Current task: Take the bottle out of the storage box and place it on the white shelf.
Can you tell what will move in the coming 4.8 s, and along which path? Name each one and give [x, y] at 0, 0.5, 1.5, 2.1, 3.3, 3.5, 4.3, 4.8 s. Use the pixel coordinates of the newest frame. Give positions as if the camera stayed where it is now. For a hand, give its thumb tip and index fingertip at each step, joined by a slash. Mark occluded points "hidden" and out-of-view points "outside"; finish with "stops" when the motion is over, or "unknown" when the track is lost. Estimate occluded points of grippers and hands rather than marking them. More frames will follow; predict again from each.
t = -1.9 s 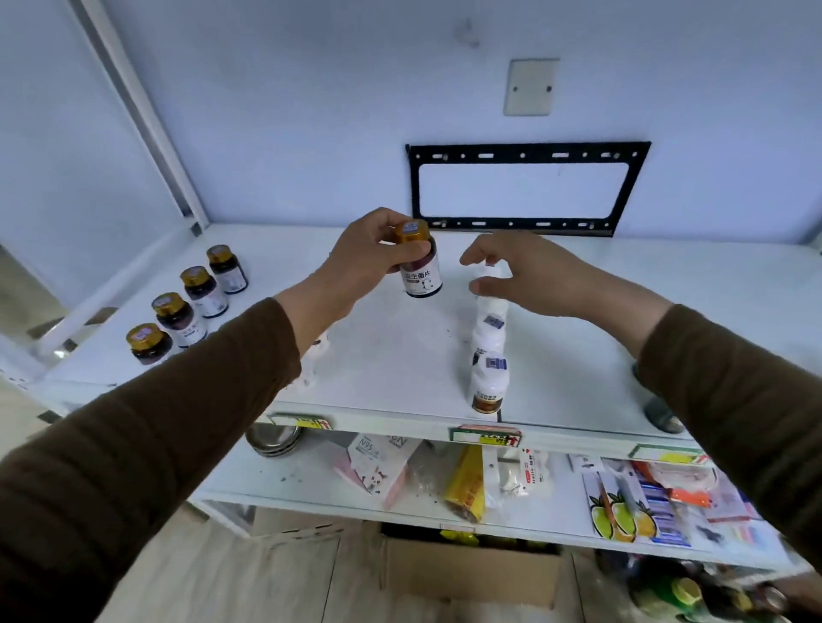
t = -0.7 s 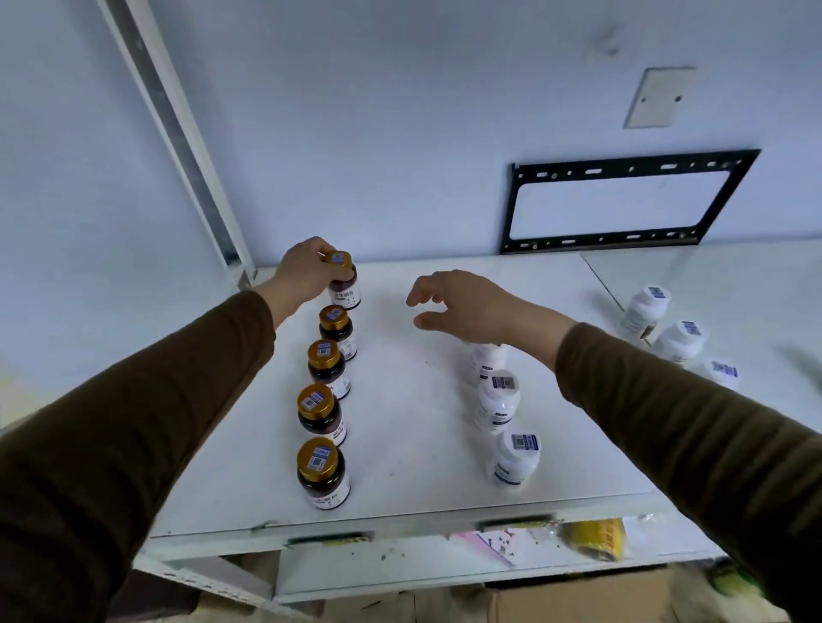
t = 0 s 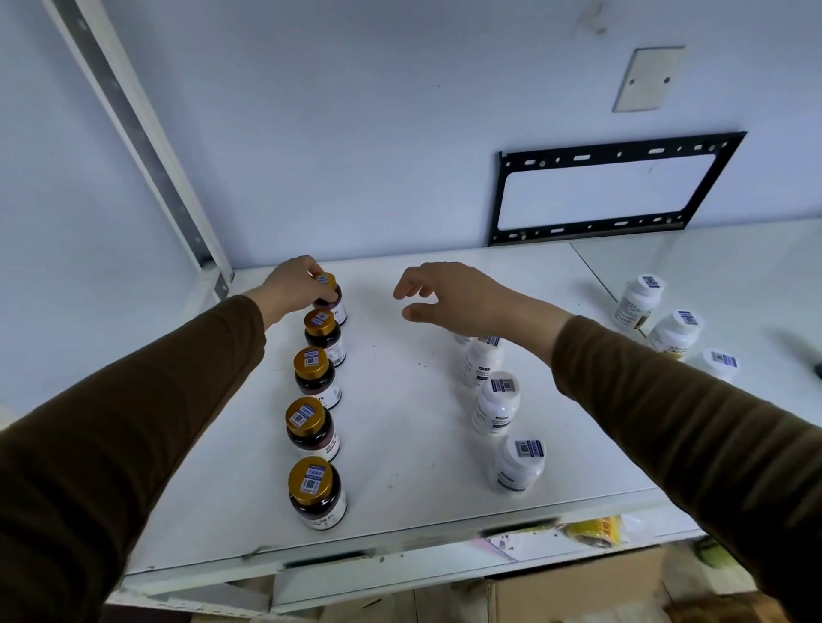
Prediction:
left hand: [336, 298]/[323, 278] [344, 259]/[326, 217] outside outside outside outside outside outside
right hand: [403, 311]/[398, 299] [415, 306]/[409, 285] outside outside outside outside outside outside

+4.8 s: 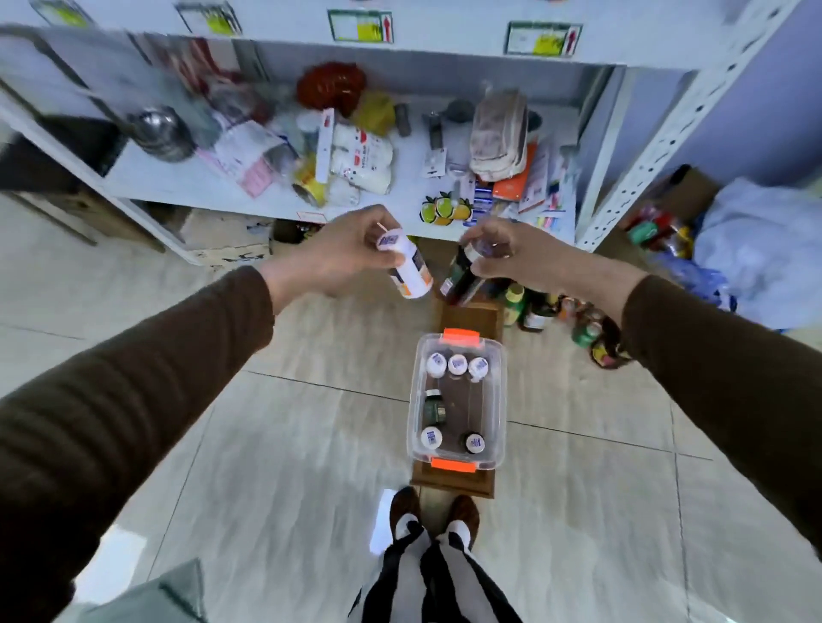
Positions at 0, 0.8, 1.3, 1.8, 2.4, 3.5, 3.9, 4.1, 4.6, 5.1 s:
white bottle with blue and orange label: [405, 263] outside outside outside outside outside outside outside outside outside
dark green bottle with silver cap: [464, 272] outside outside outside outside outside outside outside outside outside
left hand: [399, 263]/[397, 244] outside outside outside outside outside outside outside outside outside
right hand: [472, 269]/[462, 248] outside outside outside outside outside outside outside outside outside

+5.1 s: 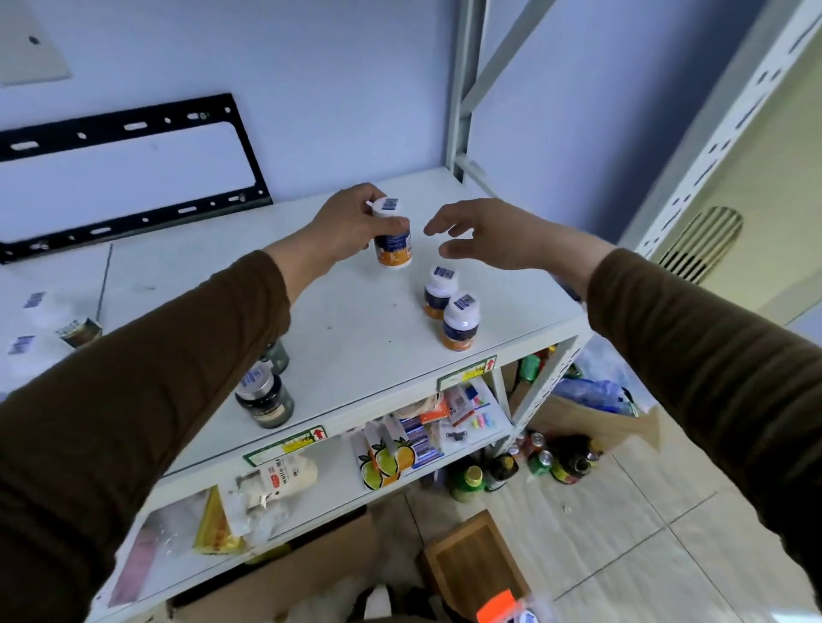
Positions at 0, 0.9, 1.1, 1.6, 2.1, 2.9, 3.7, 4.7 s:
white bottle with blue and orange label: [390, 233] [424, 258] stops
left hand: [408, 223]/[392, 214] [442, 256]/[421, 243] [428, 259]/[408, 223] [358, 322]/[354, 266] outside/[374, 541] outside outside outside
right hand: [442, 250]/[429, 236] [459, 255]/[449, 245] [466, 245]/[456, 233] [462, 329]/[447, 293] [485, 618]/[456, 556] outside outside outside

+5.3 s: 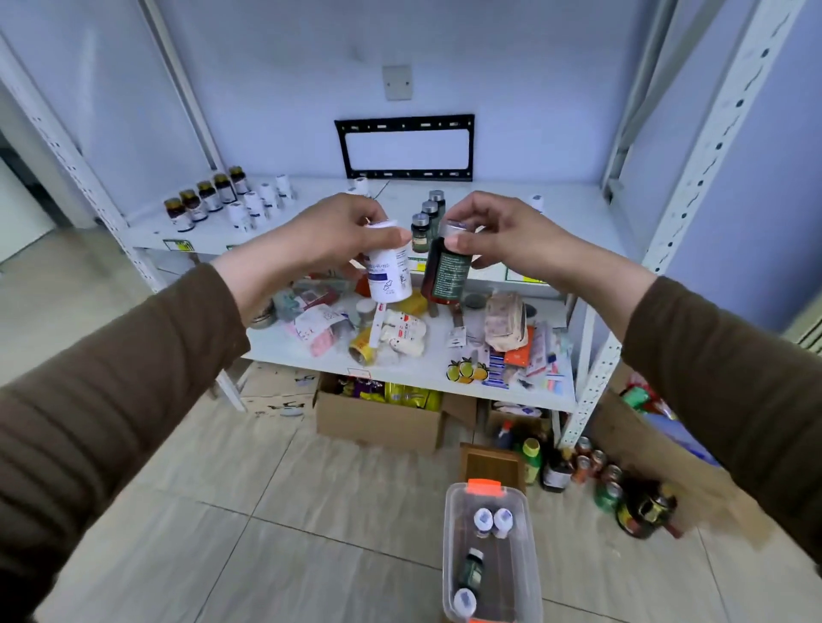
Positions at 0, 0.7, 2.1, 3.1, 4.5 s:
white bottle with white and blue label: [387, 262] [312, 249] [357, 161] [400, 171] [305, 160]
dark green bottle with silver cap: [447, 265] [361, 252] [400, 156] [439, 192] [439, 194]
left hand: [410, 234]/[391, 243] [313, 243]/[316, 237] [361, 151]/[355, 152] [406, 161]/[402, 160] [308, 154]/[303, 151]
right hand: [447, 241]/[445, 229] [363, 236]/[356, 222] [390, 145]/[402, 139] [430, 183]/[442, 179] [334, 167]/[343, 156]

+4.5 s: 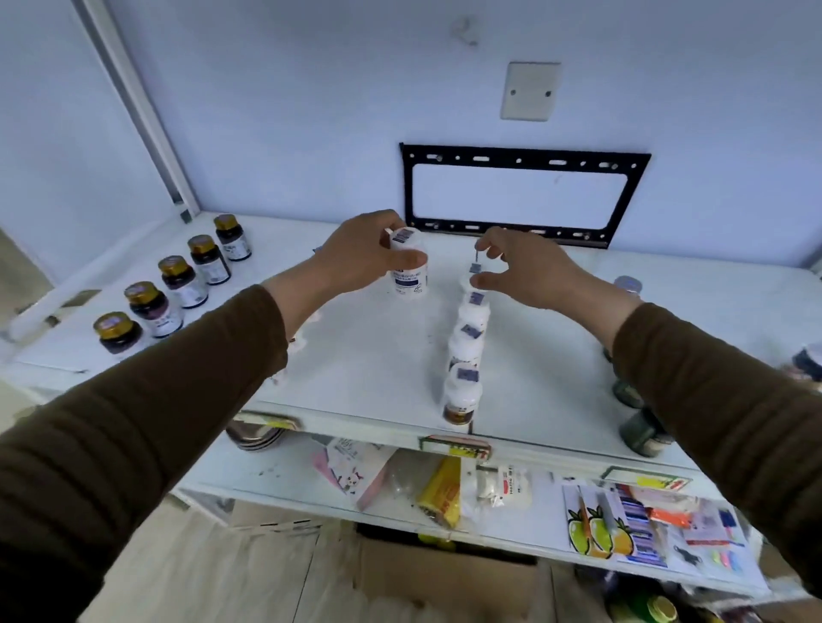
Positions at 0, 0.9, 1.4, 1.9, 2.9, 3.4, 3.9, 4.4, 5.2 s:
white bottle with white and blue label: [408, 262] [295, 210] [334, 230] [335, 237] stops
left hand: [423, 256]/[404, 245] [300, 205]/[292, 196] [339, 229]/[330, 219] [339, 247]/[334, 237] [290, 260]/[307, 226] [339, 481]/[366, 430] outside outside outside
right hand: [471, 279]/[479, 249] [327, 271]/[340, 258] [337, 267]/[351, 259] [346, 264]/[359, 258] [342, 296]/[362, 258] [414, 534]/[433, 464] outside outside outside

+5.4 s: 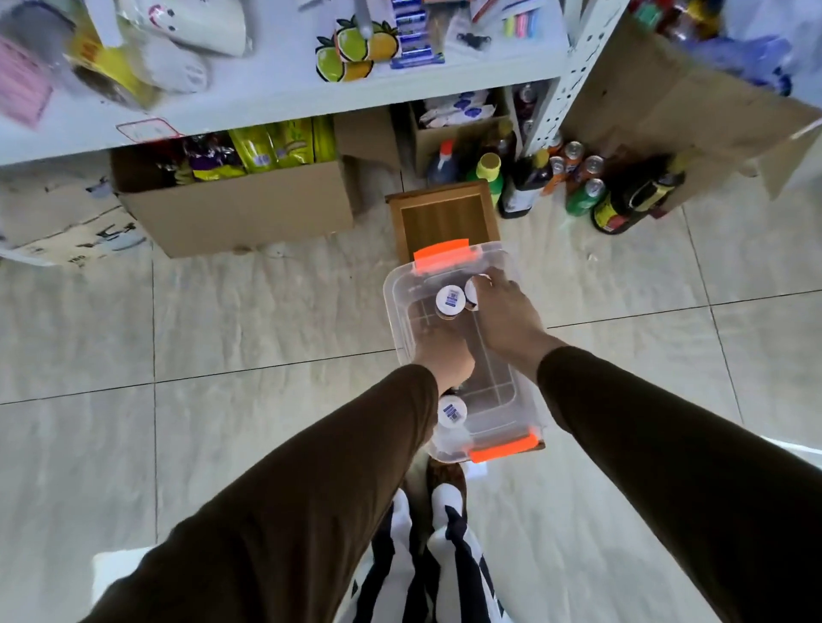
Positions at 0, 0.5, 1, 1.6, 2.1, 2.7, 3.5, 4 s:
dark green bottle with silver cap: [450, 368] [452, 379] [377, 272] hidden hidden hidden hidden hidden
white bottle with blue and orange label: [474, 293] [472, 309] [472, 225] hidden hidden hidden hidden hidden
left hand: [461, 348]/[442, 331] [459, 345]/[452, 331] [400, 256]/[391, 225] unknown
right hand: [480, 312]/[478, 281] [475, 301]/[472, 282] [492, 215]/[469, 169] unknown

